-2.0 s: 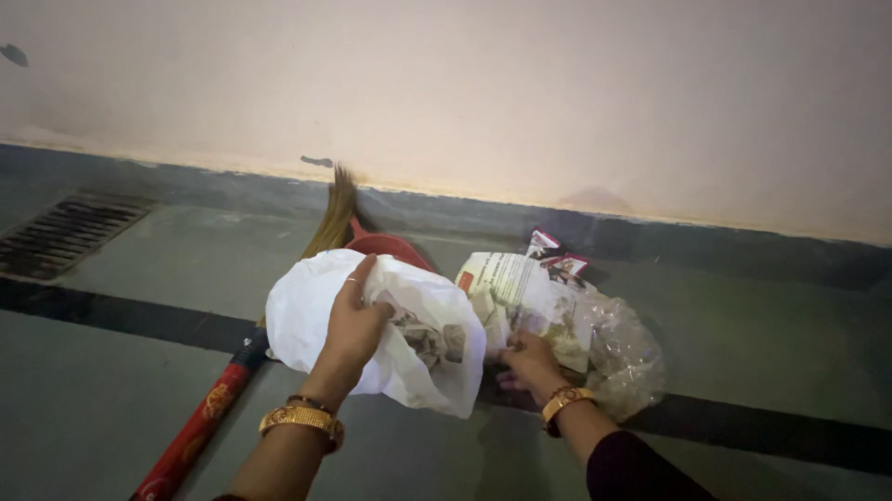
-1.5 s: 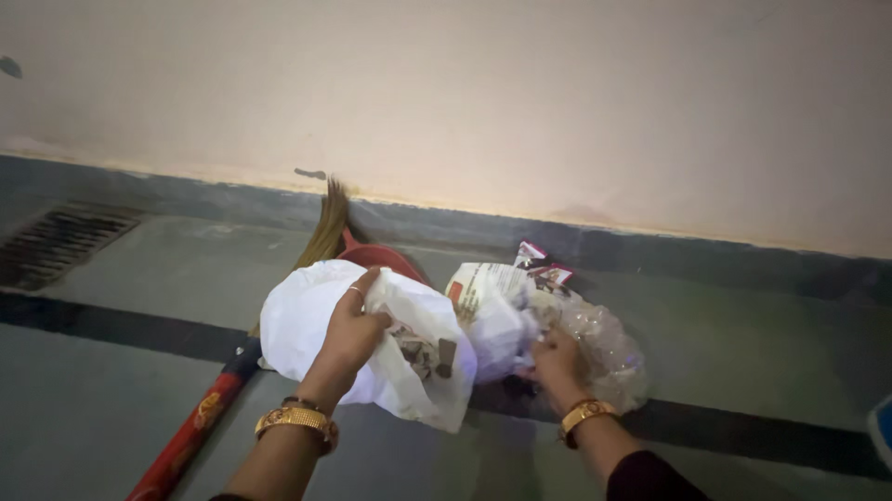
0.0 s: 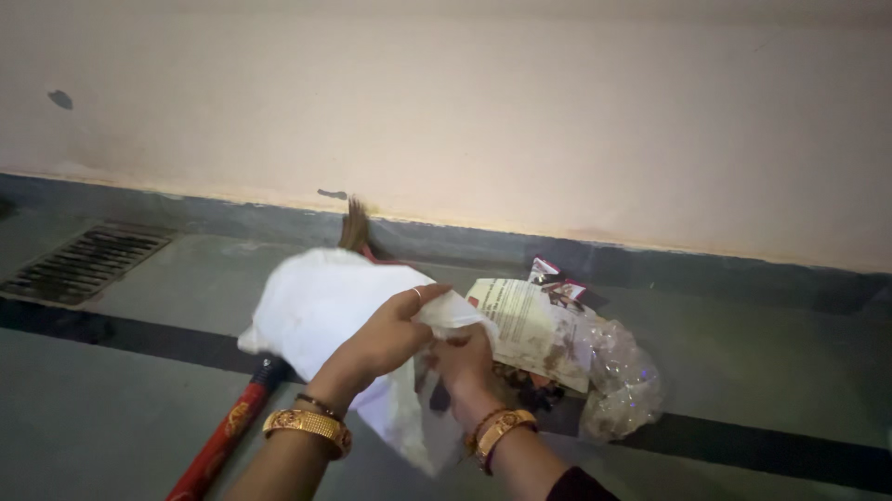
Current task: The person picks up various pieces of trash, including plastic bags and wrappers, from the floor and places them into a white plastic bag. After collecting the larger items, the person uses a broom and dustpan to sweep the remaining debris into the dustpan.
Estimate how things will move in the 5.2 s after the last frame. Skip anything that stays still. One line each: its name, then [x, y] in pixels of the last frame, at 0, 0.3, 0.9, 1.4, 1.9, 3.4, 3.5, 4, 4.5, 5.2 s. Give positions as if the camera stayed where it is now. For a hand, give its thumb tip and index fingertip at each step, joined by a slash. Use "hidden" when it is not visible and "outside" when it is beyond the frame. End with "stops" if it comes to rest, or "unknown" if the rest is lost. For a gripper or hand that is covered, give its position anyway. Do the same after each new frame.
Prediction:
white plastic carry bag: [360, 334] [393, 364] [392, 355] [399, 352] [400, 356] [391, 361] [389, 360] [371, 361] [371, 354] [401, 350]
clear crumpled plastic bag: [620, 376] [620, 376] [599, 380] [593, 364] [574, 367] [555, 327] [539, 330] [498, 383] [479, 392] [471, 376]
left hand: [427, 337]/[447, 289] [427, 331]/[442, 283] [425, 322]/[424, 278] [432, 326]/[428, 283] [432, 328]/[428, 287] [420, 335]/[420, 295] [420, 335]/[419, 294] [424, 337]/[425, 292] [438, 338]/[445, 295] [463, 334]/[471, 293]
right hand: [434, 341]/[441, 332] [437, 331]/[435, 331] [597, 370]/[622, 347] [588, 397]/[646, 378] [589, 416]/[583, 367] [576, 357]/[581, 348] [568, 359]/[569, 346] [526, 382]/[520, 375] [504, 366]/[502, 362] [470, 370]/[484, 373]

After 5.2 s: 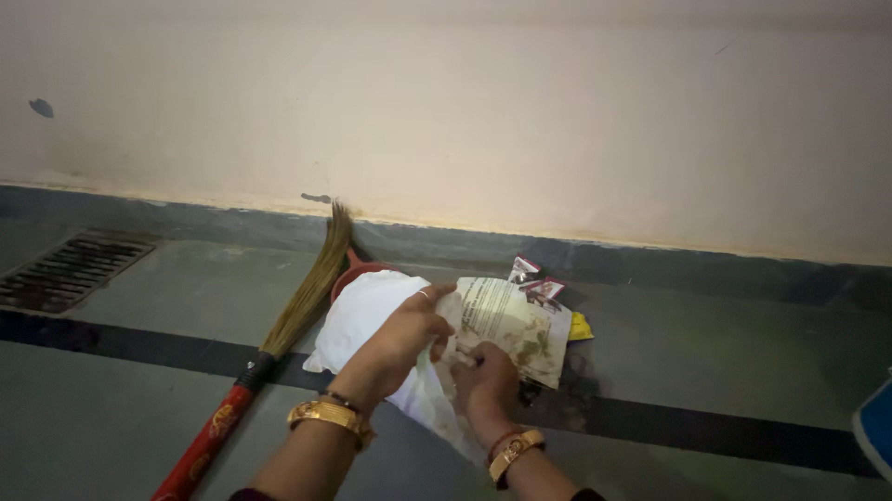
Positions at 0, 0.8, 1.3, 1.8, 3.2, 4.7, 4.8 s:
white plastic carry bag: [387, 348] [408, 337] [345, 365] [348, 363] [348, 379] stops
left hand: [449, 332]/[457, 291] [460, 332]/[479, 289] [414, 337]/[418, 288] [414, 334]/[407, 286] [433, 377]/[417, 322] [490, 331]/[477, 322] [495, 333]/[482, 322]
right hand: [457, 367]/[471, 370] [440, 345]/[439, 352] [412, 351]/[421, 363] [528, 352]/[525, 342] [542, 331]/[548, 333] [519, 318]/[532, 243] [512, 342]/[518, 260]

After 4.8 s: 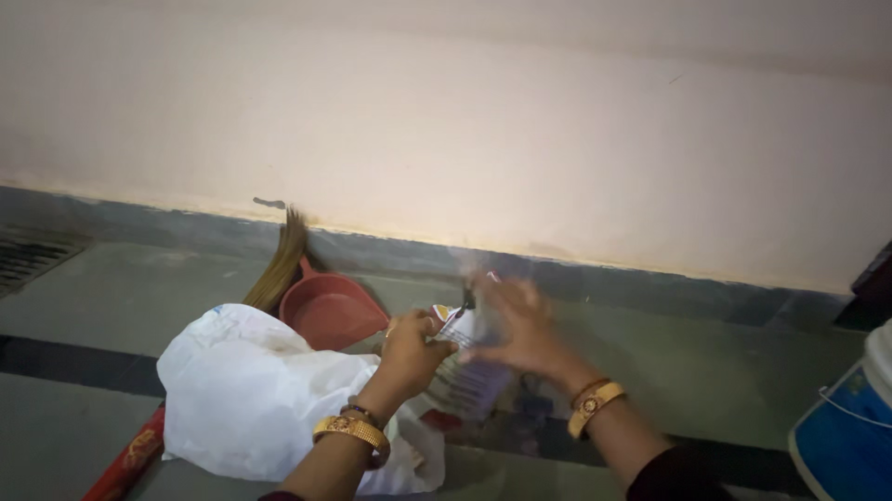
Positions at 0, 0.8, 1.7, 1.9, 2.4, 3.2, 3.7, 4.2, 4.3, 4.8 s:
white plastic carry bag: [290, 401] [290, 401] [290, 401] [290, 401] [292, 396] [299, 397] [307, 384] [289, 394] stops
stained printed paper leaflet: [467, 355] [483, 354] [450, 341] [454, 340] [475, 349] [475, 347] [459, 354] [446, 356] [450, 355] [462, 383]
left hand: [454, 348]/[441, 336] [468, 356]/[454, 352] [478, 382]/[475, 365] [479, 381]/[479, 355] [398, 381]/[400, 373] [383, 322]/[377, 324] [356, 318]/[360, 312] [363, 324]/[359, 318] [352, 328]/[355, 324] [388, 371]/[379, 358]
right hand: [471, 357]/[480, 272] [498, 338]/[492, 338] [481, 321]/[474, 330] [484, 343]/[478, 332] [509, 347]/[505, 334] [504, 346]/[496, 323] [480, 351]/[478, 334] [464, 359]/[463, 340] [470, 352]/[466, 340] [483, 363]/[482, 359]

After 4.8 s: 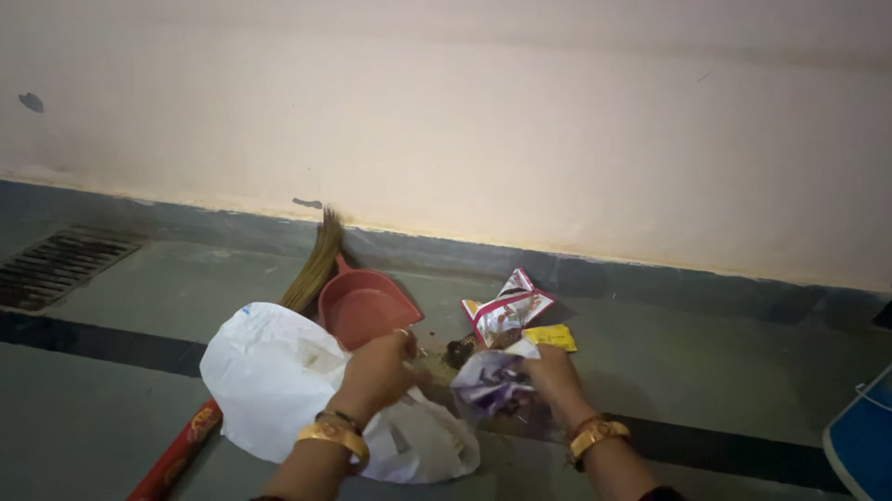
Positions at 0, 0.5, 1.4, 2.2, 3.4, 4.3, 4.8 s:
white plastic carry bag: [323, 392] [328, 399] [377, 353] [337, 374] [360, 360] [352, 368] [351, 362]
stained printed paper leaflet: [493, 381] [525, 342] [467, 379] [414, 452] hidden hidden hidden
small yellow wrapper: [549, 338] [549, 338] [549, 338] [549, 338] [550, 333] [531, 319] [517, 323]
left hand: [420, 368]/[412, 355] [403, 350]/[393, 360] [468, 326]/[454, 343] [396, 339]/[387, 360] [411, 353]/[411, 355] [400, 349]/[398, 351] [384, 325]/[381, 335]
right hand: [515, 361]/[513, 357] [556, 340]/[555, 340] [444, 367]/[449, 352] [398, 405]/[385, 382] [560, 358]/[547, 345] [543, 337]/[543, 318] [534, 320]/[549, 288]

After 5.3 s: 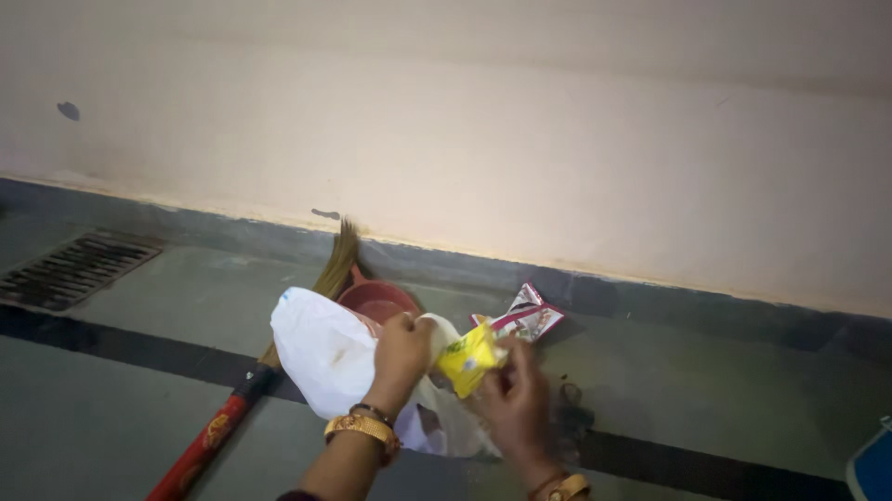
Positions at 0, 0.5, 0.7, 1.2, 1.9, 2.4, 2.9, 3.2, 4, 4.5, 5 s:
white plastic carry bag: [369, 369] [404, 364] [384, 366] [378, 366] [378, 371] [376, 387] [378, 400] [382, 395] [379, 378] [391, 373] [386, 344]
small yellow wrapper: [470, 359] [450, 362] [435, 363] [430, 362] hidden hidden [454, 405] stops
dark clump of hair: [571, 406] [571, 406] [571, 406] [571, 406] [571, 406] [571, 406] [567, 394] [568, 399] [495, 353] [453, 355] [435, 331]
left hand: [425, 316]/[423, 328] [425, 291]/[438, 303] [417, 295]/[420, 314] [412, 303]/[426, 315] [389, 293]/[406, 301] [394, 319]/[402, 335] [411, 342]/[409, 369] [430, 347]/[426, 351] [429, 305]/[430, 331] [414, 285]/[432, 303] [337, 249]/[359, 252]
right hand: [488, 372]/[493, 344] [458, 377]/[456, 368] [450, 390]/[447, 387] [433, 372]/[437, 369] [412, 378]/[405, 373] [564, 367]/[563, 359] [576, 411]/[570, 373] [572, 413]/[571, 398] [507, 357]/[504, 348] [462, 370]/[449, 356] [466, 341]/[454, 342]

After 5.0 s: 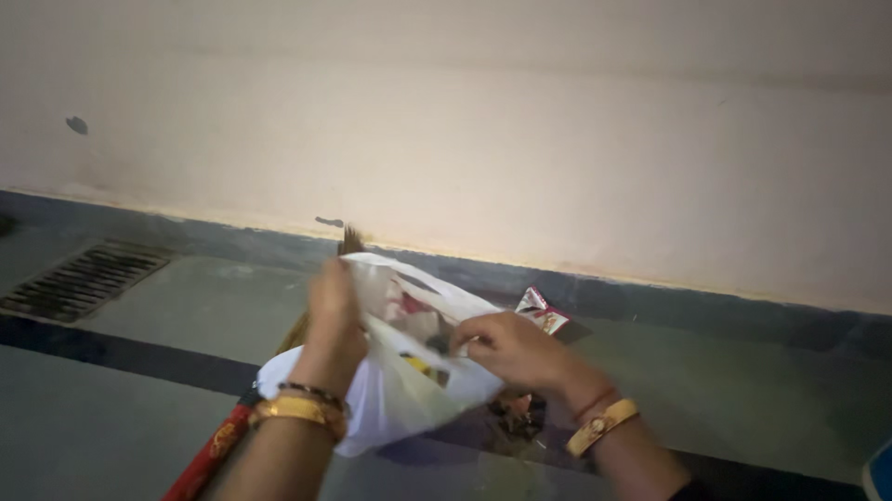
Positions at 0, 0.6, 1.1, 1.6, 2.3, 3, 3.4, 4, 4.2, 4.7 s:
white plastic carry bag: [390, 355] [416, 338] [392, 324] [397, 325] [421, 309] [417, 310] [423, 314] [400, 323] [402, 323] [402, 341]
pink and silver snack packet: [538, 313] [538, 313] [538, 313] [538, 313] [533, 320] [532, 316] [509, 322] [520, 316] [531, 306] [533, 297]
left hand: [339, 259]/[362, 262] [325, 216]/[328, 236] [322, 214]/[340, 244] [357, 250]/[358, 275] [378, 230]/[381, 257] [383, 231]/[389, 258] [384, 232]/[382, 256] [360, 246]/[351, 258] stops
right hand: [471, 350]/[459, 352] [462, 298]/[439, 293] [493, 271]/[490, 268] [534, 268]/[518, 271] [501, 369]/[504, 364] [518, 393]/[519, 377] [505, 333]/[515, 331] [555, 310]/[553, 314] [571, 311]/[565, 312] [590, 310]/[585, 311]

